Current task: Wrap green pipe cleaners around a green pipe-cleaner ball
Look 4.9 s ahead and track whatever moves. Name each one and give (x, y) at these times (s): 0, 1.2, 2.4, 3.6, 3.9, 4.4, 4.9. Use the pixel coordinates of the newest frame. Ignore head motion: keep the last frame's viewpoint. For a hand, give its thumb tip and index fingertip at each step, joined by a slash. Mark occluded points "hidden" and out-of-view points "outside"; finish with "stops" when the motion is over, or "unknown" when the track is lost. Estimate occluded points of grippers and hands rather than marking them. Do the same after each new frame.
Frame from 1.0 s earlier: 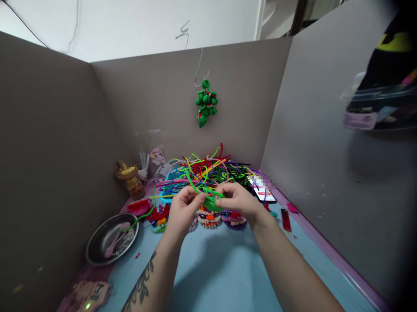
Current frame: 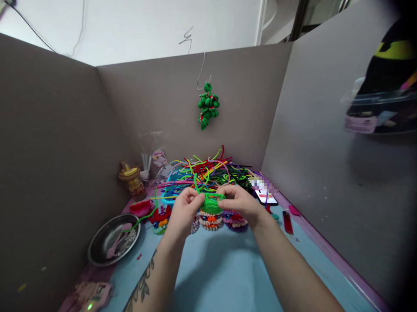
green pipe-cleaner ball: (211, 204) (204, 197) (204, 192) (205, 205) (205, 204) (201, 198) (204, 203)
left hand: (206, 193)/(198, 198) (199, 191)/(190, 190) (208, 201)/(207, 184) (213, 215)/(211, 192) (213, 214)/(212, 192) (209, 204)/(204, 186) (211, 208)/(207, 190)
right hand: (216, 205)/(218, 204) (209, 197)/(209, 190) (206, 199)/(210, 196) (217, 195)/(209, 196) (218, 199)/(209, 199) (211, 210)/(198, 187) (211, 196)/(202, 196)

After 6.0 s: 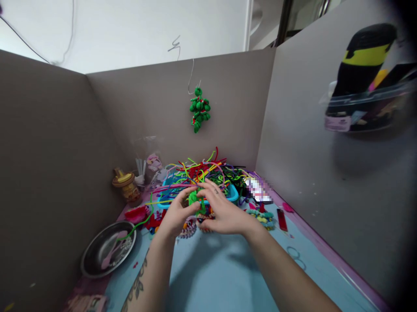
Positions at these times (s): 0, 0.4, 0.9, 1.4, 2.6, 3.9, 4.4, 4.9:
green pipe-cleaner ball: (196, 201) (196, 198) (194, 195) (190, 195) (201, 202) (200, 201) (197, 196) (199, 196)
left hand: (200, 203)/(197, 189) (201, 199)/(198, 188) (199, 198)/(194, 186) (195, 194)/(190, 184) (203, 207)/(204, 191) (207, 212)/(198, 183) (206, 206)/(194, 184) (204, 205)/(194, 184)
right hand: (203, 222)/(196, 200) (200, 204)/(198, 197) (203, 200)/(201, 203) (199, 206)/(197, 210) (207, 200)/(206, 203) (207, 200)/(210, 207) (206, 193)/(208, 186) (205, 196)/(210, 188)

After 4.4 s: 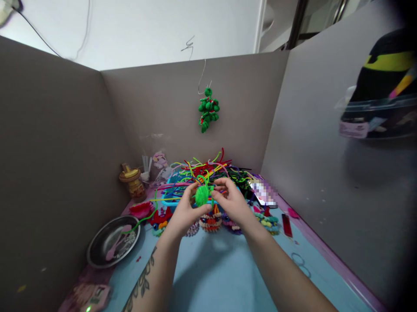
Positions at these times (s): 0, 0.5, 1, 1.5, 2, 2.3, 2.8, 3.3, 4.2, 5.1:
green pipe-cleaner ball: (203, 195) (205, 195) (204, 195) (203, 201) (207, 202) (209, 204) (207, 202) (205, 200) (209, 202) (209, 203)
left hand: (212, 206)/(200, 183) (210, 204)/(200, 183) (212, 206)/(204, 184) (208, 207)/(208, 188) (210, 211)/(210, 184) (212, 212)/(214, 193) (214, 212)/(212, 188) (211, 208)/(205, 188) (214, 213)/(210, 188) (215, 214)/(212, 190)
right hand: (212, 192)/(214, 186) (211, 195)/(216, 188) (214, 205)/(215, 199) (212, 196)/(209, 195) (219, 197)/(220, 201) (215, 194)/(212, 193) (216, 197)/(210, 198) (218, 191)/(212, 193) (216, 196)/(212, 198) (212, 206)/(208, 209)

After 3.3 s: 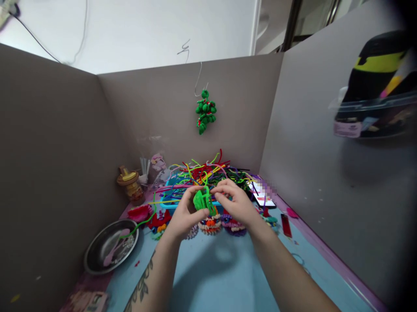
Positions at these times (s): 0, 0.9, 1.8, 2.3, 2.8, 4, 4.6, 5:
right hand: (216, 193)/(210, 195) (214, 198)/(210, 200) (210, 209)/(207, 212) (215, 195)/(213, 195) (213, 199)/(211, 199) (211, 200)/(212, 211) (215, 199)/(214, 205) (219, 193)/(216, 191)

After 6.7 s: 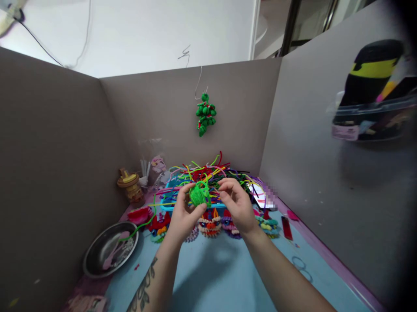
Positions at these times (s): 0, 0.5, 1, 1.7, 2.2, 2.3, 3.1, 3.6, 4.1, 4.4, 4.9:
green pipe-cleaner ball: (199, 194) (201, 194) (201, 194) (207, 196) (204, 195) (204, 195) (205, 200) (203, 200) (199, 206) (201, 204) (202, 194)
left hand: (205, 204)/(196, 185) (201, 202)/(199, 188) (201, 201)/(200, 189) (205, 201)/(203, 188) (202, 199)/(199, 185) (202, 199)/(198, 184) (209, 210)/(204, 187) (198, 196)/(190, 185) (194, 197)/(189, 190) (192, 192)/(190, 188) (197, 195)/(192, 190)
right hand: (220, 193)/(218, 192) (213, 198)/(206, 198) (210, 197)/(209, 200) (210, 197)/(218, 196) (213, 197)/(210, 196) (213, 196)/(210, 197) (213, 200)/(208, 197) (209, 202)/(213, 196) (207, 205)/(212, 198) (207, 203)/(214, 197) (208, 197)/(215, 194)

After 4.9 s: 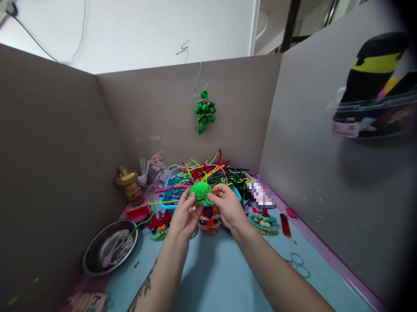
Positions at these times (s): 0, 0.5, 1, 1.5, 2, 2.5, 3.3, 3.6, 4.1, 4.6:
green pipe-cleaner ball: (201, 192) (202, 191) (201, 191) (202, 191) (200, 190) (203, 193) (205, 193) (206, 199) stops
left hand: (196, 193)/(191, 188) (197, 195)/(192, 188) (200, 196)/(192, 188) (201, 197)/(195, 190) (197, 196)/(190, 189) (198, 199)/(194, 193) (201, 195)/(196, 186) (207, 200)/(201, 185) (207, 199)/(203, 190) (209, 206)/(200, 190)
right hand: (207, 195)/(214, 192) (207, 196)/(213, 192) (207, 193)/(213, 193) (209, 195)/(215, 193) (208, 199)/(212, 190) (212, 191)/(219, 186) (206, 197)/(207, 197) (208, 199)/(208, 199) (209, 201)/(213, 189) (211, 196)/(213, 197)

